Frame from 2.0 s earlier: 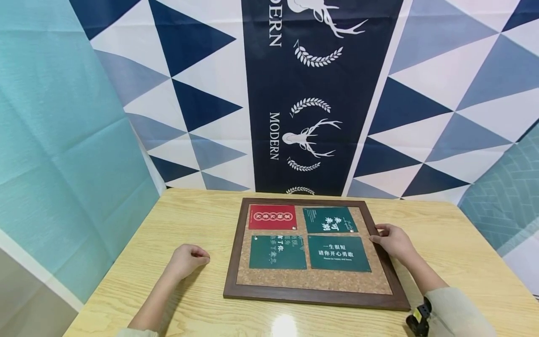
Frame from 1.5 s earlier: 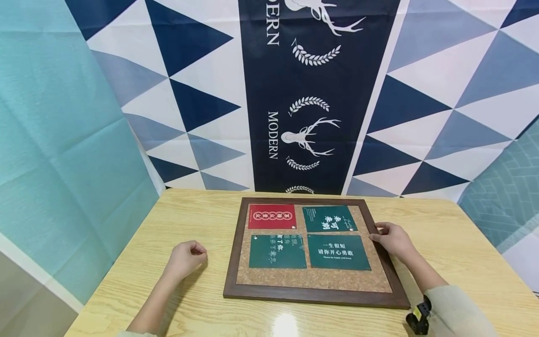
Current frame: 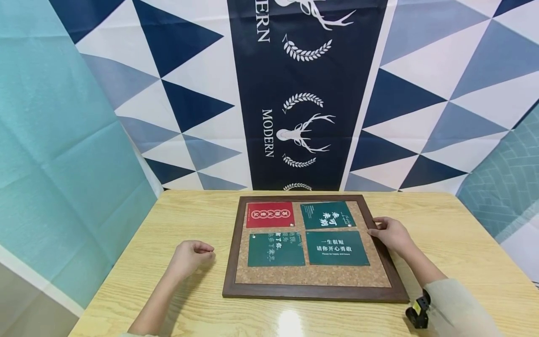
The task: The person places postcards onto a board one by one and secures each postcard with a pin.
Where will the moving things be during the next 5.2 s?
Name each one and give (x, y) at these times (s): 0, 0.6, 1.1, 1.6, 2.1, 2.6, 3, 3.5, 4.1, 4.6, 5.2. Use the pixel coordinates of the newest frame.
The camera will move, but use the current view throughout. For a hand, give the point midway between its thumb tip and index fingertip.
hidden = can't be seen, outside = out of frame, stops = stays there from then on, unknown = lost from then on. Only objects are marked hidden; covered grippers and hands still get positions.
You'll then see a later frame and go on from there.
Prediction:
small push pin: (213, 252) (218, 251) (224, 249) (230, 246) (235, 245) (237, 240) (239, 239) (242, 239) (242, 238) (244, 238) (252, 237)
left hand: (222, 253) (227, 253) (232, 251) (238, 248) (243, 246) (245, 241) (248, 240) (249, 239) (251, 239) (251, 240) (261, 239)
right hand: (381, 226) (381, 226) (380, 226) (380, 225) (381, 225) (380, 220) (377, 217) (363, 221) (350, 228) (339, 232) (331, 244)

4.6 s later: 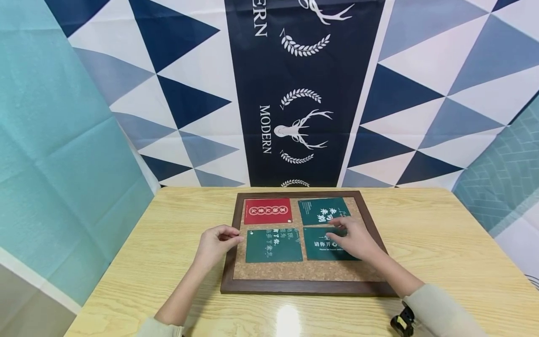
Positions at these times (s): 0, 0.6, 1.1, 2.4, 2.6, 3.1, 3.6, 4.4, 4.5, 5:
small push pin: (242, 235) (250, 234) (261, 230) (300, 228) (303, 228) (308, 229) stops
left hand: (249, 237) (259, 236) (270, 232) (309, 228) (312, 229) (319, 231) stops
right hand: (336, 229) (328, 240) (329, 243) stops

